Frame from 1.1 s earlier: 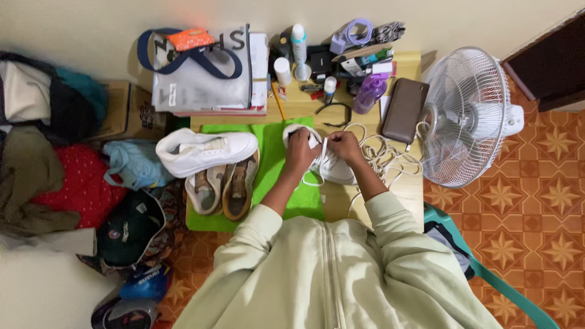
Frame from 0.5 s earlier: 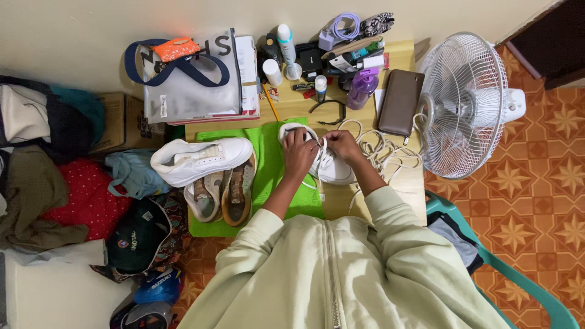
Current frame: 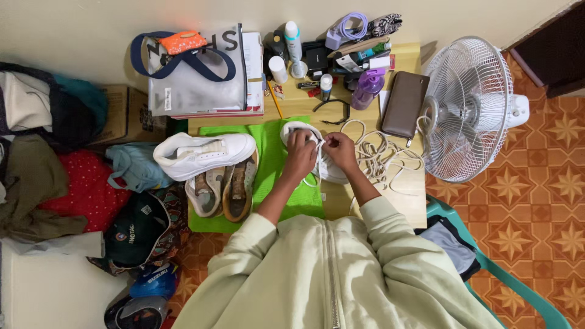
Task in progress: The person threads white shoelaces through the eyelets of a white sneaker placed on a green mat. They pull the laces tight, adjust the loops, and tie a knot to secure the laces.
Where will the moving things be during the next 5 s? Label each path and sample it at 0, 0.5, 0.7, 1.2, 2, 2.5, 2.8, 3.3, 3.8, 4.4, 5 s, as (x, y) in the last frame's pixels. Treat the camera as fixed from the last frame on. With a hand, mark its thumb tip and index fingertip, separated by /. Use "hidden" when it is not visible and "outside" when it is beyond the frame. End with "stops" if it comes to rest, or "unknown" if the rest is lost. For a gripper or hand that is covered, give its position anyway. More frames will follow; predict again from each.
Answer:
white sneaker: (317, 154) (314, 152) (314, 154) (313, 154) (314, 153) (317, 157) (316, 159) (315, 159) (313, 156) (309, 160) (309, 163)
white shoelace: (320, 159) (318, 157) (317, 157) (310, 166) (316, 159) (322, 156) (318, 160) (321, 157) (317, 157) (315, 165) (308, 177)
left hand: (315, 151)/(313, 149) (310, 155)/(308, 152) (308, 158)/(307, 154) (291, 199)/(289, 196) (311, 171)/(308, 164) (311, 149)/(311, 152) (311, 162)/(305, 159) (311, 152)/(310, 153) (314, 172)/(309, 173) (310, 189)/(305, 185) (305, 154)/(295, 157)
right hand: (324, 146)/(326, 140) (323, 144)/(321, 137) (322, 146)/(320, 139) (323, 143)/(322, 137) (320, 144)/(321, 141) (321, 147)/(322, 144) (321, 146)/(322, 143) (321, 146)/(322, 144) (322, 144)/(322, 138) (319, 150)/(320, 141) (330, 159)/(329, 155)

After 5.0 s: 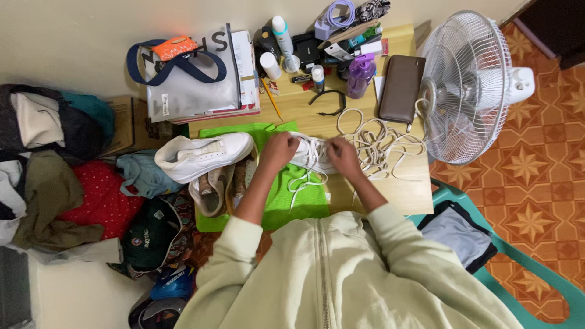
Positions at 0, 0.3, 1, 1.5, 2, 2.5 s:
white sneaker: (307, 153) (315, 150) (307, 102) (305, 105) (311, 84) (320, 89)
white shoelace: (307, 167) (307, 170) (305, 120) (302, 117) (305, 102) (318, 104)
left hand: (302, 144)/(292, 148) (317, 134)/(301, 143) (278, 132)/(292, 122) (277, 136)/(294, 121) (286, 131)/(296, 114) (313, 132)/(315, 131)
right hand: (327, 147)/(326, 143) (310, 171)/(317, 171) (318, 143)/(314, 148) (304, 149)/(319, 142) (310, 145)/(319, 137) (315, 144)/(320, 131)

